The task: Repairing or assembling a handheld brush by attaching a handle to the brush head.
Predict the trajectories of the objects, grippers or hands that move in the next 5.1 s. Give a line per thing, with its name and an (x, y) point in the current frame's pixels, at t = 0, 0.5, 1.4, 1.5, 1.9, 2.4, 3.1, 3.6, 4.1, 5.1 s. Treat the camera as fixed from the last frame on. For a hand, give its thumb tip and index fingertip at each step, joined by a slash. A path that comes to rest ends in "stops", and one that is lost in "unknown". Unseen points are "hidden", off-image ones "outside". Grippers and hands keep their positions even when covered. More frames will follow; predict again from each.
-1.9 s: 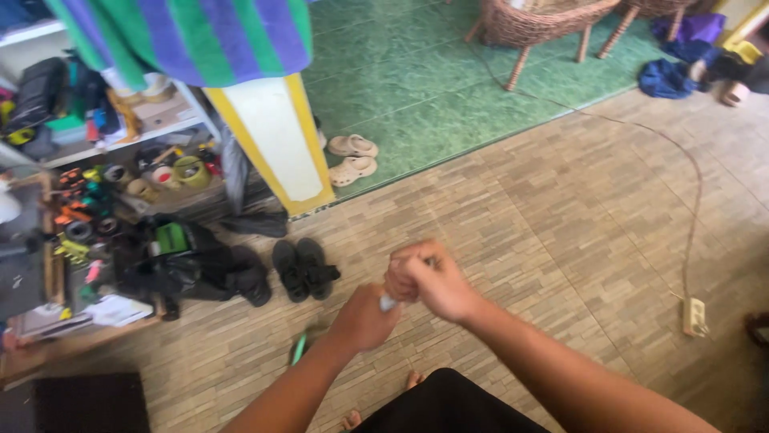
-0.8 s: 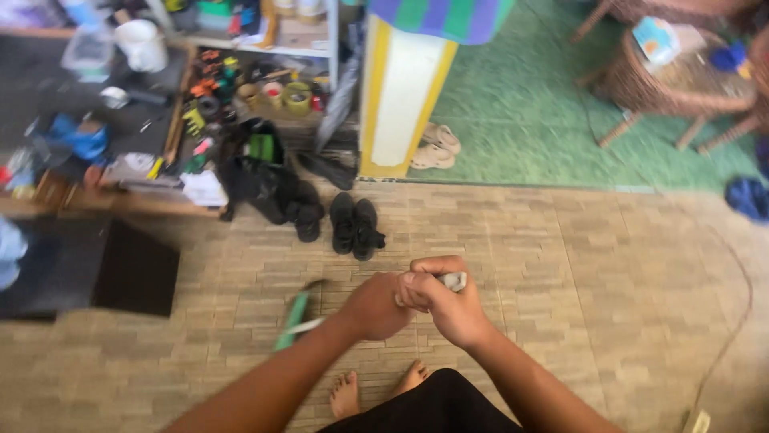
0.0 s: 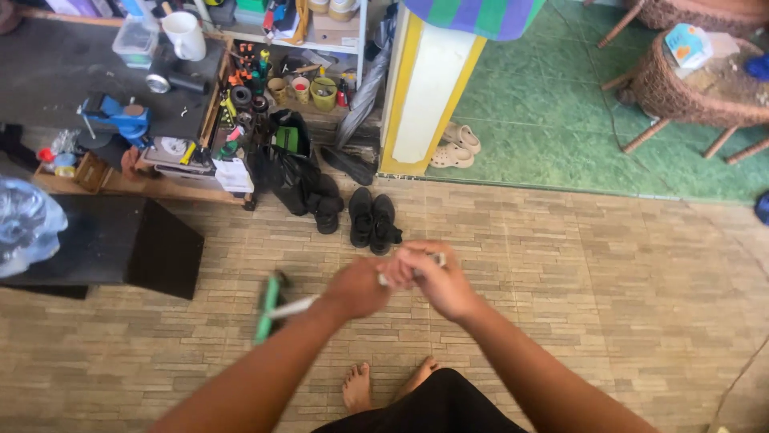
green broom with black bristles and white handle: (284, 310) (313, 285) (305, 268) (305, 289) (295, 327) (422, 320) (565, 238) (556, 193) (599, 98) (503, 20)
left hand: (394, 282)/(392, 278) (397, 296)/(406, 295) (381, 292)/(380, 296) (392, 293)/(392, 294) (372, 346)/(371, 349) (494, 335)/(502, 338) (606, 278)/(619, 267) (588, 195)/(587, 196) (620, 103)/(628, 94) (529, 68)/(524, 71)
right hand: (402, 252)/(411, 277) (390, 274)/(388, 301) (388, 276)/(391, 300) (401, 268)/(400, 295) (379, 343)/(380, 352) (520, 312)/(526, 336) (690, 250)/(688, 277) (637, 117)/(636, 145) (648, 32)/(645, 54) (559, 7)/(553, 18)

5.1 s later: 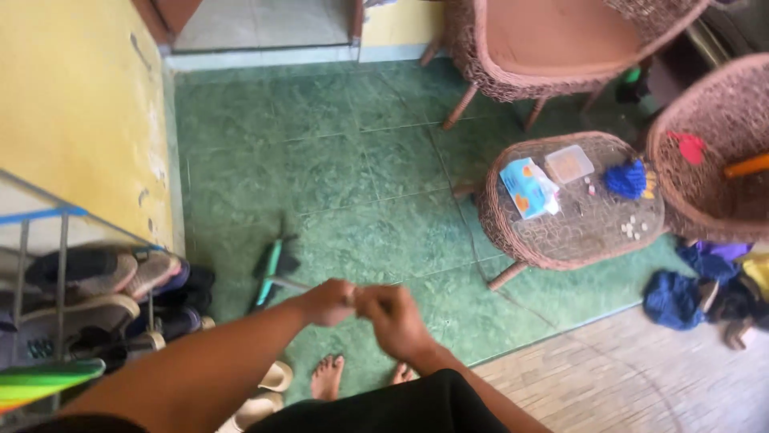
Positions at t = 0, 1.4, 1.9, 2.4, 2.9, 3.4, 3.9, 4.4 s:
green broom with black bristles and white handle: (279, 279) (351, 237) (251, 261) (287, 253) (274, 263) (265, 255) (349, 246) (281, 231)
left hand: (359, 308)/(355, 305) (423, 250)/(431, 239) (343, 281)/(344, 281) (384, 259)/(383, 259) (354, 288)/(356, 286) (369, 263)/(370, 261) (432, 268)/(431, 272) (371, 262)/(374, 262)
right hand: (356, 301)/(353, 308) (422, 224)/(412, 236) (373, 230)/(375, 263) (430, 197)/(437, 230) (381, 256)/(375, 279) (421, 209)/(427, 241) (439, 202)/(447, 233) (419, 224)/(416, 242)

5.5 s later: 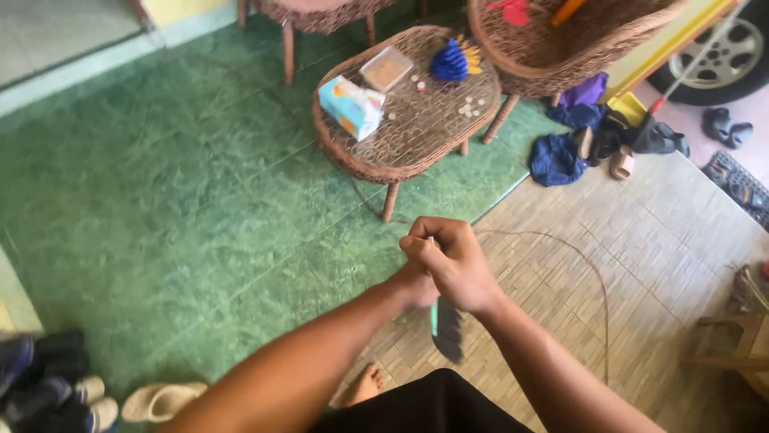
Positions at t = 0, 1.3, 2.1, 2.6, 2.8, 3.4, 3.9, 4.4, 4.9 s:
green broom with black bristles and white handle: (442, 322) (309, 306) (402, 304) (427, 263) (440, 241) (418, 203) (412, 215) (499, 240) (618, 228)
left hand: (453, 276)/(454, 278) (391, 286)/(390, 289) (463, 297)/(459, 299) (460, 295)/(460, 287) (463, 278)/(461, 272) (431, 250)/(433, 251) (456, 226)/(448, 227) (520, 265)/(522, 264) (600, 238)/(592, 238)
right hand: (410, 242)/(419, 260) (437, 272)/(435, 301) (509, 271)/(519, 299) (481, 268)/(473, 281) (492, 251)/(484, 249) (439, 222)/(438, 231) (491, 184)/(481, 197) (595, 222)/(589, 240) (679, 198)/(687, 219)

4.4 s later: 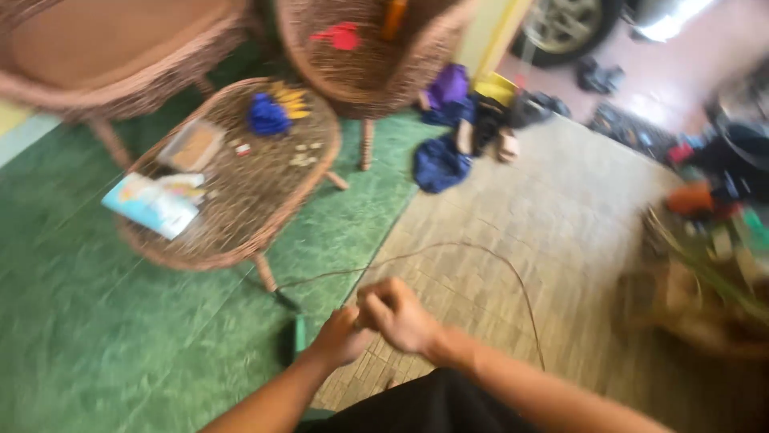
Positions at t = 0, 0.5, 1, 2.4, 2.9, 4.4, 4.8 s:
green broom with black bristles and white handle: (297, 334) (415, 279) (340, 294) (497, 158) (442, 155) (591, 86) (552, 115)
left hand: (363, 329)/(368, 325) (424, 279)/(421, 278) (384, 298)/(392, 291) (515, 160)/(499, 168) (472, 175)/(471, 176) (567, 77)/(560, 79) (546, 100)/(543, 103)
right hand: (366, 298)/(367, 320) (438, 245)/(455, 266) (392, 249)/(398, 270) (547, 111)/(546, 127) (492, 121)/(501, 133) outside/(615, 10) (571, 45)/(568, 58)

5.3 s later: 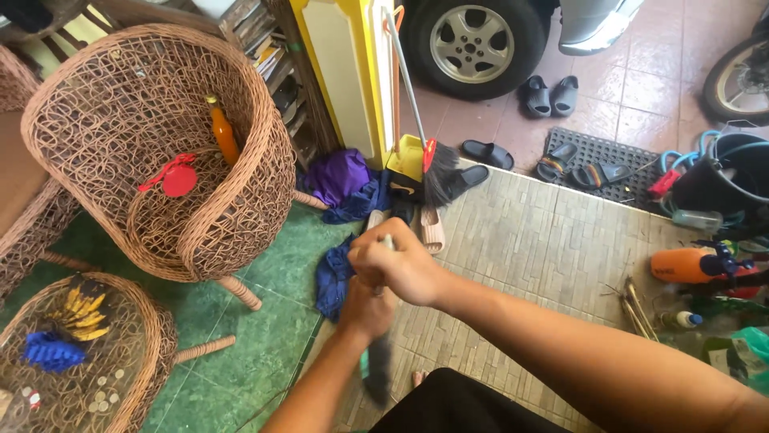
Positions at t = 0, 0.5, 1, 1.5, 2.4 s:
green broom with black bristles and white handle: (374, 363) (345, 364) (413, 372) (309, 343) (267, 392)
left hand: (390, 276)/(394, 273) (389, 322)/(390, 311) (414, 290)/(411, 266) (379, 336)/(384, 328) (350, 363)/(352, 363)
right hand: (356, 257)/(373, 276) (365, 300)/(372, 324) (369, 273)/(387, 292) (365, 327)/(374, 339) (341, 370)/(349, 383)

